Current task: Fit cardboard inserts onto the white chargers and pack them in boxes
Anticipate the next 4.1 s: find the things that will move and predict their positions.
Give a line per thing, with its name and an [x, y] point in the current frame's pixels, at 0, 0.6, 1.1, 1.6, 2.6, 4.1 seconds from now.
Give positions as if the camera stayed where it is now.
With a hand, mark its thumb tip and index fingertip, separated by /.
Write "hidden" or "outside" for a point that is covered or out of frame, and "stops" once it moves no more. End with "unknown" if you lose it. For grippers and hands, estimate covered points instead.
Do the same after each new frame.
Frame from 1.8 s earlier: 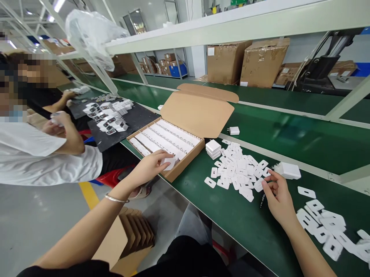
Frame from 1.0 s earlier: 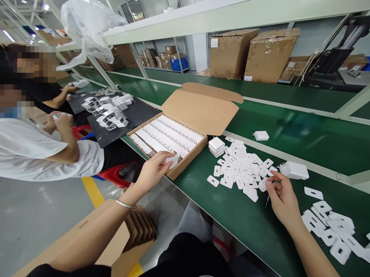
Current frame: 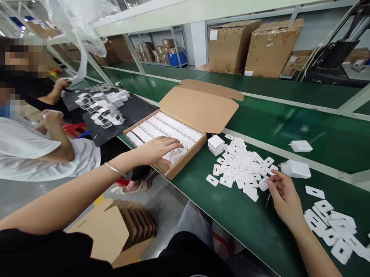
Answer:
white charger: [175, 155] [177, 156] [174, 158] [175, 159] [172, 160] [169, 161]
left hand: [175, 166]/[181, 148] [177, 164]/[181, 154] [175, 165]/[178, 154] [174, 158]/[177, 158] [172, 156]/[160, 168] [175, 158]/[170, 174]
right hand: [268, 179]/[269, 171] [266, 180]/[268, 171] [266, 179]/[267, 171] [266, 178]/[267, 171] [173, 153]/[185, 157] [171, 159]/[184, 161]

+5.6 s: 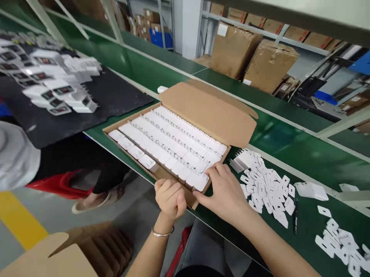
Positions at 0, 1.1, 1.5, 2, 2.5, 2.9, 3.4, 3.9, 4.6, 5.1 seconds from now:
white charger: [200, 182] [190, 192] [194, 191] [189, 190] [192, 188] [199, 183] [198, 183] [204, 177] [198, 179] [199, 179]
left hand: [181, 191]/[182, 202] [160, 204]/[173, 194] [180, 201]/[187, 178] [182, 193]/[185, 176] [192, 195]/[186, 175] [189, 192]/[189, 178] [188, 189]/[187, 184] [191, 182]/[198, 179] [199, 185]/[201, 176] [194, 183]/[200, 180]
right hand: [197, 187]/[204, 179] [191, 191]/[196, 185] [193, 187]/[199, 183] [189, 190]/[202, 186] [191, 185]/[202, 186] [192, 190]/[200, 183] [192, 191]/[202, 177] [193, 199]/[210, 187] [195, 183]/[208, 182] [194, 186]/[206, 182]

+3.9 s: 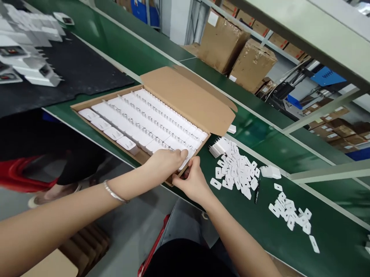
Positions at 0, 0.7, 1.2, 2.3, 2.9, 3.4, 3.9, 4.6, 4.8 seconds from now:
white charger: [232, 129] [232, 129] [232, 129] [232, 129] [319, 176] [245, 182] [237, 184] [243, 193] [239, 193]
white slotted insert: hidden hidden hidden hidden hidden hidden [276, 190] [273, 196] [271, 198]
left hand: [173, 163]/[179, 161] [180, 166]/[182, 158] [175, 164]/[181, 162] [232, 173]/[217, 175] [259, 180]/[256, 179] [260, 188]/[265, 182] [265, 191]/[269, 183] [269, 195]/[271, 191] [267, 196]/[271, 192]
right hand: [173, 177]/[189, 167] [176, 164]/[189, 164] [175, 167]/[187, 164] [282, 176]/[280, 170] [292, 175]/[296, 168] [283, 190]/[280, 183] [277, 191]/[275, 189] [271, 199]/[280, 191] [271, 200]/[276, 186]

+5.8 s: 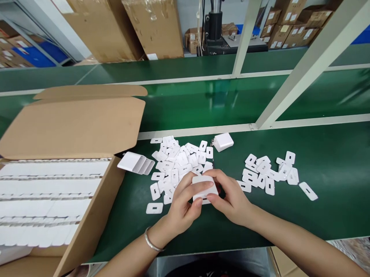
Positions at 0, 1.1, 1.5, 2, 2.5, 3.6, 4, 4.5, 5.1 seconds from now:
white charger: [205, 188] [206, 188] [204, 188] [204, 188] [200, 180] [3, 252] [13, 253] [20, 256] [20, 256]
left hand: [202, 199]/[214, 184] [205, 200]/[213, 181] [200, 205]/[215, 187] [195, 202]/[208, 178] [207, 189]/[201, 167] [18, 248]/[10, 239] [38, 240]/outside [153, 207]/[154, 230] [217, 182]/[208, 194]
right hand: [205, 196]/[203, 182] [211, 197]/[204, 178] [203, 204]/[202, 179] [203, 203]/[203, 177] [202, 190]/[194, 181] [234, 149]/[234, 144] [239, 149]/[242, 140] [252, 151]/[256, 146] [251, 161]/[253, 157]

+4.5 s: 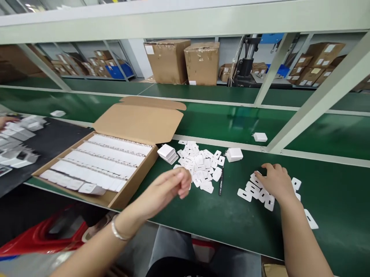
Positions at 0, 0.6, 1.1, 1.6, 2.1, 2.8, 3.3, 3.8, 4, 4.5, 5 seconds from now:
white charger: [235, 155] [235, 155] [236, 155] [220, 172] [214, 173] [218, 177] [219, 178] [217, 178] [219, 175] stops
white slotted insert: hidden hidden [243, 172] [243, 172] [244, 173] [240, 169] [219, 180] [216, 182] stops
left hand: [186, 171]/[181, 187] [223, 172]/[215, 181] [237, 161]/[238, 150] [219, 176]/[225, 168] [214, 177]/[220, 168] [212, 173]/[221, 174] [218, 176]/[222, 176] [215, 180]/[222, 173] [215, 176]/[225, 169] [217, 176]/[226, 172] [214, 175]/[227, 171]
right hand: [257, 170]/[262, 167] [255, 178]/[258, 176] [246, 174]/[248, 170] [247, 169]/[244, 171] [244, 173]/[246, 172] [240, 172]/[237, 169] [222, 180]/[215, 173] [219, 177]/[218, 175] [222, 176]/[222, 169] [219, 178]/[221, 173] [217, 180]/[221, 172]

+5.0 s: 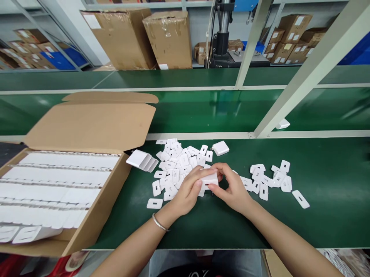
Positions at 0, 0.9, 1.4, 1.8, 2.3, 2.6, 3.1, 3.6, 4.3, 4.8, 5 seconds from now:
white charger: [209, 178] [208, 179] [211, 178] [209, 173] [199, 169] [120, 192] [30, 233] [53, 224] [49, 241] stops
white charger: [220, 148] [220, 148] [220, 148] [220, 148] [220, 148] [220, 148] [220, 148] [220, 148] [220, 148] [215, 150] [209, 166]
left hand: [202, 179]/[217, 171] [205, 182]/[214, 169] [205, 182]/[219, 171] [201, 177]/[204, 155] [206, 176]/[201, 158] [133, 194]/[117, 177] [39, 233]/[26, 223] [64, 224]/[38, 206] [221, 158]/[217, 149] [221, 152]/[218, 140] [209, 174]/[213, 153]
right hand: [207, 183]/[210, 171] [209, 182]/[209, 172] [212, 182]/[211, 171] [210, 181]/[210, 166] [210, 185]/[214, 159] [228, 158]/[231, 144] [228, 156]/[231, 153] [230, 159]/[232, 154] [232, 175]/[228, 171] [233, 177]/[227, 171] [230, 172]/[229, 170]

